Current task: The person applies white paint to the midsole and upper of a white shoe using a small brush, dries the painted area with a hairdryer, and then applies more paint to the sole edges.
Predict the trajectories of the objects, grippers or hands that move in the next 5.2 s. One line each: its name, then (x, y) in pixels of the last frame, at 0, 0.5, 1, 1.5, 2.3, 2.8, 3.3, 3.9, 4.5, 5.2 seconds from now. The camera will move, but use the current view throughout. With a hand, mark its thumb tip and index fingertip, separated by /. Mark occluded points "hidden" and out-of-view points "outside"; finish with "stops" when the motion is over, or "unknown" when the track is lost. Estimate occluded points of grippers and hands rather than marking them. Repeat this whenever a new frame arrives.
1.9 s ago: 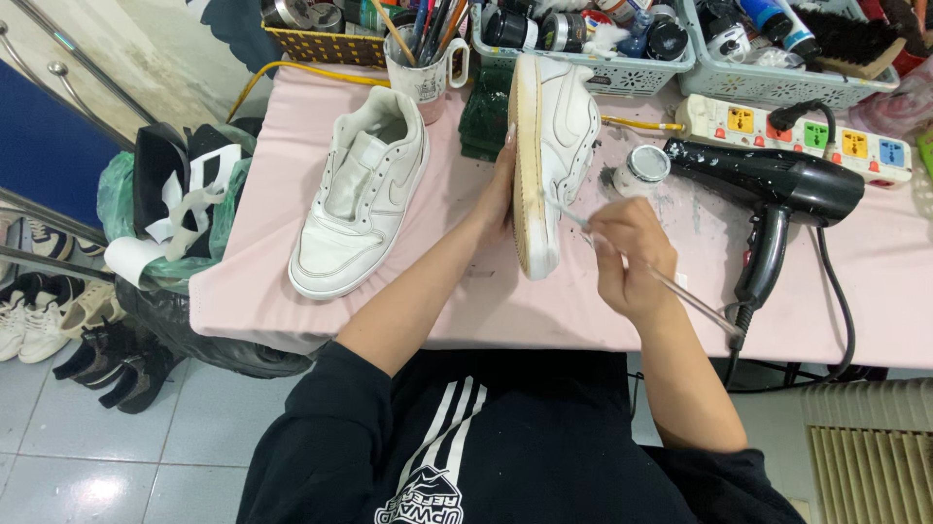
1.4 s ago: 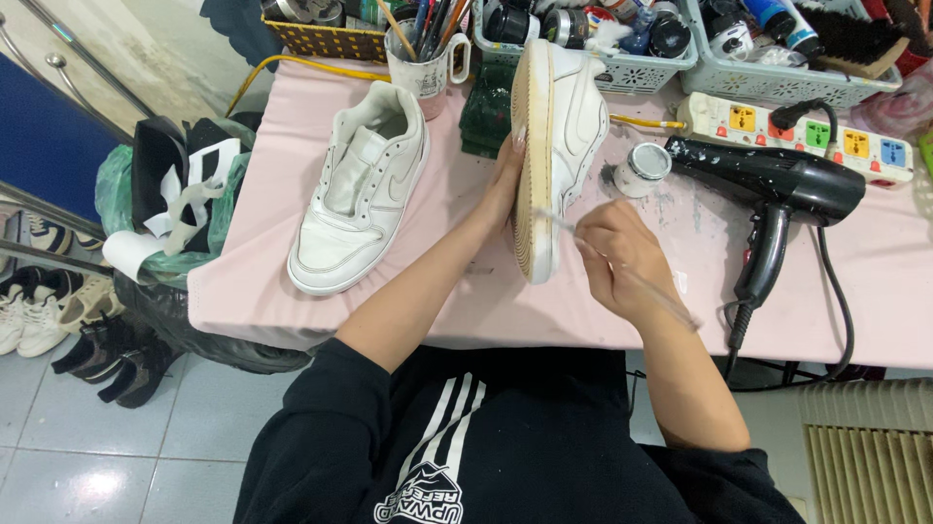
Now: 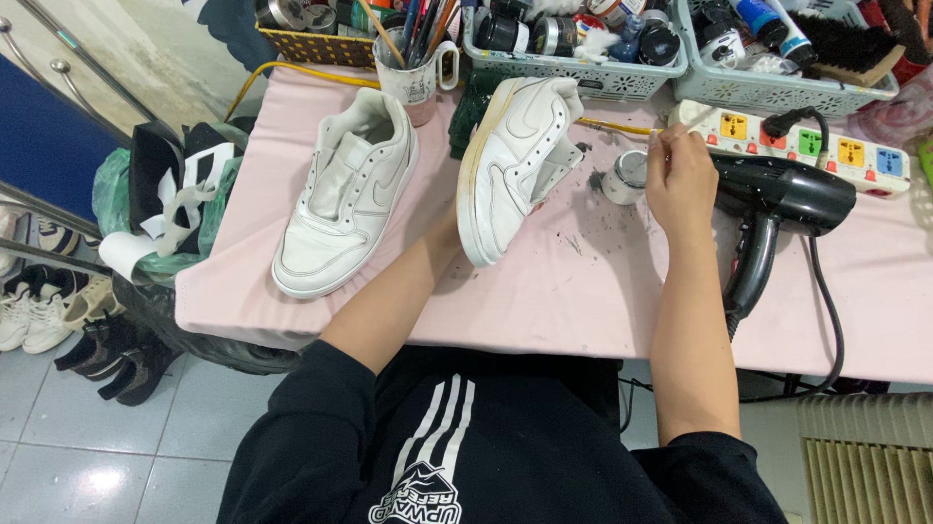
thin paintbrush: (678, 134) (697, 136) (593, 304) (580, 300) (579, 330) (578, 329) (570, 303) (586, 306) (572, 252) (584, 281)
right hand: (657, 139)/(664, 145) (681, 125)/(684, 134) (564, 269)/(567, 271) (535, 266)/(536, 275) (546, 293)/(542, 296) (542, 295)/(540, 298) (529, 270)/(529, 273) (541, 280)/(540, 285) (538, 223)/(539, 229) (540, 266)/(541, 269)

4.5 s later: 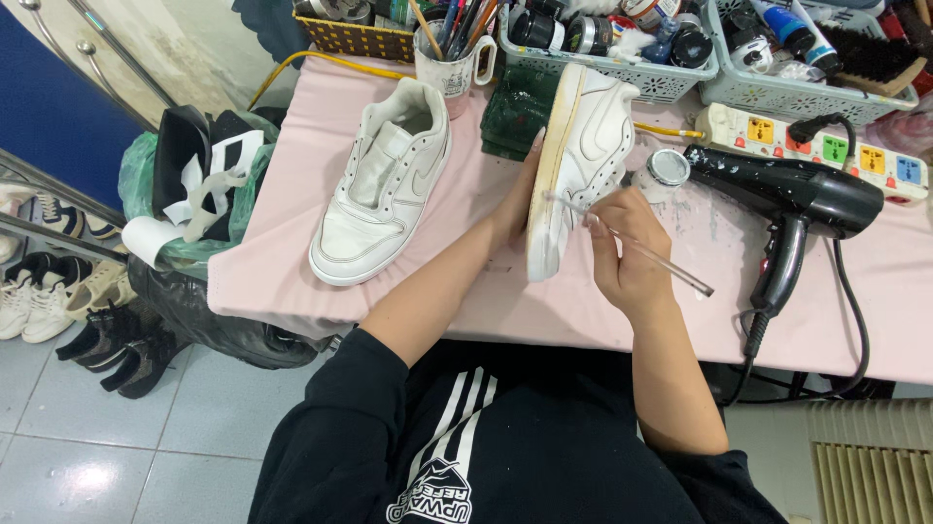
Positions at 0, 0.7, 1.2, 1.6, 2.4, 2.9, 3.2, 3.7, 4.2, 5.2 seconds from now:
thin paintbrush: (630, 243) (640, 272) (675, 252) (632, 298) (646, 236) (665, 262) (655, 235) (736, 177) (609, 176) (588, 211)
black hairdryer: (792, 192) (792, 192) (792, 192) (792, 192) (792, 192) (792, 192) (792, 192) (792, 192) (792, 192) (857, 207)
right hand: (594, 215)/(597, 220) (594, 258)/(597, 260) (629, 222)/(626, 225) (586, 282)/(587, 291) (603, 207)/(603, 215) (619, 248)/(617, 253) (612, 211)/(611, 214) (714, 154)/(719, 145) (611, 214)/(605, 175) (797, 270)/(852, 263)

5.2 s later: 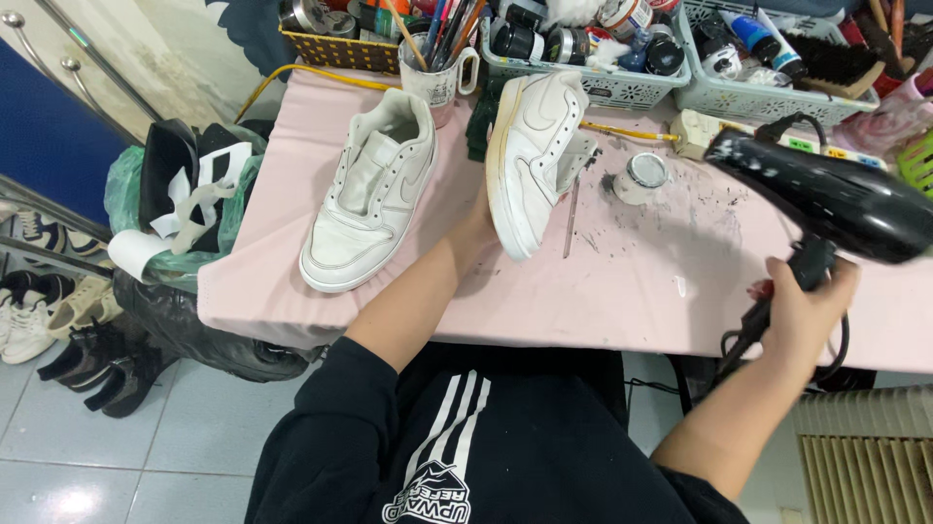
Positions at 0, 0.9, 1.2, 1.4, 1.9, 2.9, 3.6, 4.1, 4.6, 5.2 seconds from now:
white sneaker with yellowed sole: hidden hidden hidden hidden (538, 161) (561, 167) stops
black hairdryer: (824, 201) (735, 369) (738, 369) (735, 359) (759, 272) (762, 307) (766, 288) (753, 309) (746, 322) (750, 311)
right hand: (771, 263)/(823, 254) (733, 367)/(724, 328) (736, 360)/(730, 325) (745, 349)/(740, 317) (891, 232)/(909, 204) (879, 261)/(896, 238) (874, 252)/(890, 233) (865, 257)/(878, 241) (856, 265)/(869, 252) (849, 258)/(860, 249)

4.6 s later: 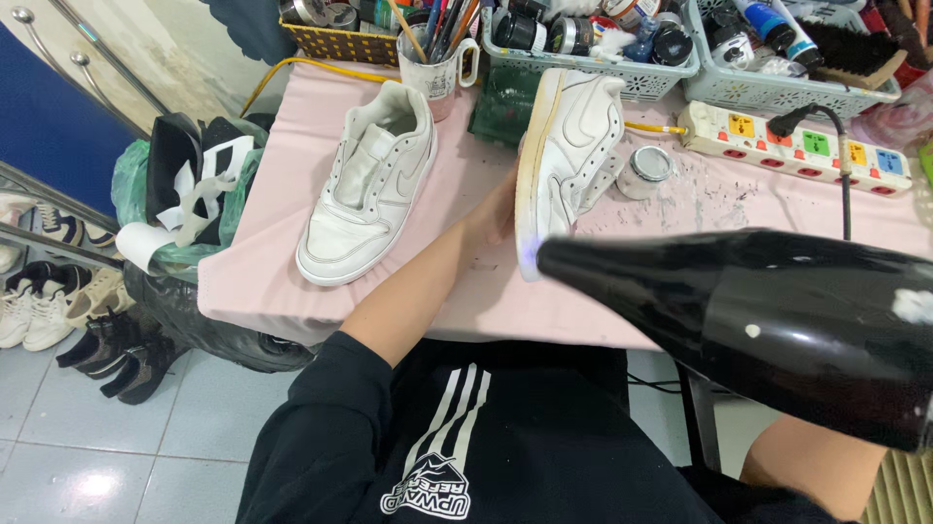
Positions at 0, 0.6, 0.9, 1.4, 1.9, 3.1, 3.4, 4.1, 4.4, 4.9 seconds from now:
white sneaker with yellowed sole: (567, 163) (565, 158) (563, 158) (554, 155) (546, 158) (526, 146) (529, 147) (542, 154) stops
thin paintbrush: (574, 206) (574, 206) (574, 206) (574, 206) (574, 206) (574, 206) (584, 190) (787, 139) (741, 144) (723, 144)
black hairdryer: (751, 320) (756, 309) (757, 313) (749, 333) (814, 140) (775, 180) stops
left hand: (523, 152)/(569, 165) (521, 147)/(561, 153) (528, 156)/(562, 161) (527, 162)/(557, 161) (537, 158)/(566, 155) (519, 134)/(555, 127) (520, 147)/(552, 145) (501, 147)/(532, 141) (507, 141)/(539, 146) (510, 143)/(533, 138)
right hand: (868, 262)/(883, 250) (861, 255)/(873, 246) (859, 249)/(870, 241) (842, 234)/(852, 228) (834, 228)/(840, 226) (629, 208)/(644, 186) (562, 215)/(582, 183) (781, 123)/(769, 124) (727, 139)/(717, 147) (703, 146)/(699, 145)

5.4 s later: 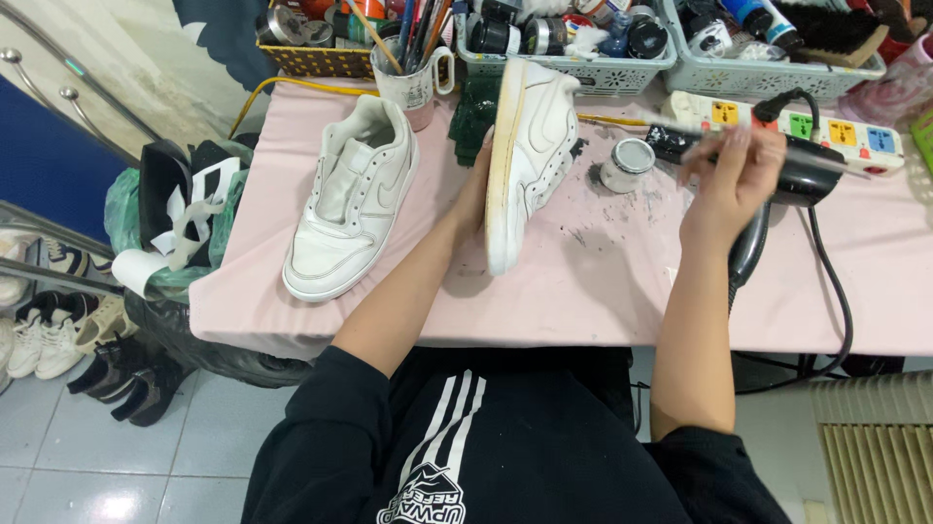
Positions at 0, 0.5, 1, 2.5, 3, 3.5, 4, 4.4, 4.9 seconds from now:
white sneaker with yellowed sole: (529, 157) (522, 172) (518, 171) (519, 172) (520, 172) (520, 173) (520, 175) (515, 171) (531, 175)
thin paintbrush: (758, 151) (593, 255) (566, 264) (536, 298) (577, 251) (551, 289) (580, 259) (653, 197) (679, 133)
left hand: (489, 137)/(522, 133) (501, 136)/(533, 159) (499, 135)/(532, 154) (500, 136)/(532, 152) (500, 136)/(532, 156) (501, 137)/(531, 153) (502, 138)/(532, 157) (500, 132)/(543, 151) (511, 137)/(561, 152)
right hand: (739, 133)/(737, 135) (575, 245)/(584, 245) (529, 257)/(529, 253) (505, 289)/(508, 282) (533, 227)/(540, 223) (518, 277)/(521, 272) (542, 221)/(547, 217) (656, 186)/(661, 193) (655, 138)/(668, 145)

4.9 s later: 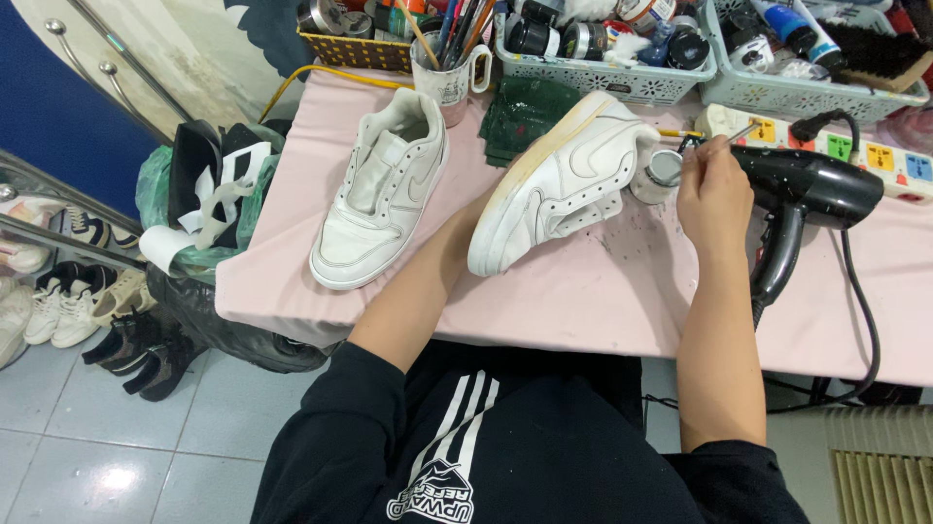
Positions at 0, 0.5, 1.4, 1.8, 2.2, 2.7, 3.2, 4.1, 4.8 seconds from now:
thin paintbrush: (717, 147) (808, 182) (586, 296) (581, 317) (621, 274) (597, 282) (580, 293) (640, 244) (738, 136)
left hand: (545, 141)/(592, 160) (544, 150)/(566, 155) (547, 161)/(560, 169) (546, 159)/(560, 170) (546, 159)/(559, 169) (546, 160)/(558, 166) (546, 159)/(557, 169) (547, 161)/(556, 165) (537, 155)/(558, 171)
right hand: (689, 151)/(701, 159) (777, 156)/(768, 173) (553, 278)/(561, 275) (545, 281)/(553, 288) (581, 240)/(586, 241) (553, 265)/(559, 263) (542, 281)/(550, 280) (594, 223)/(599, 225) (713, 132)/(721, 143)

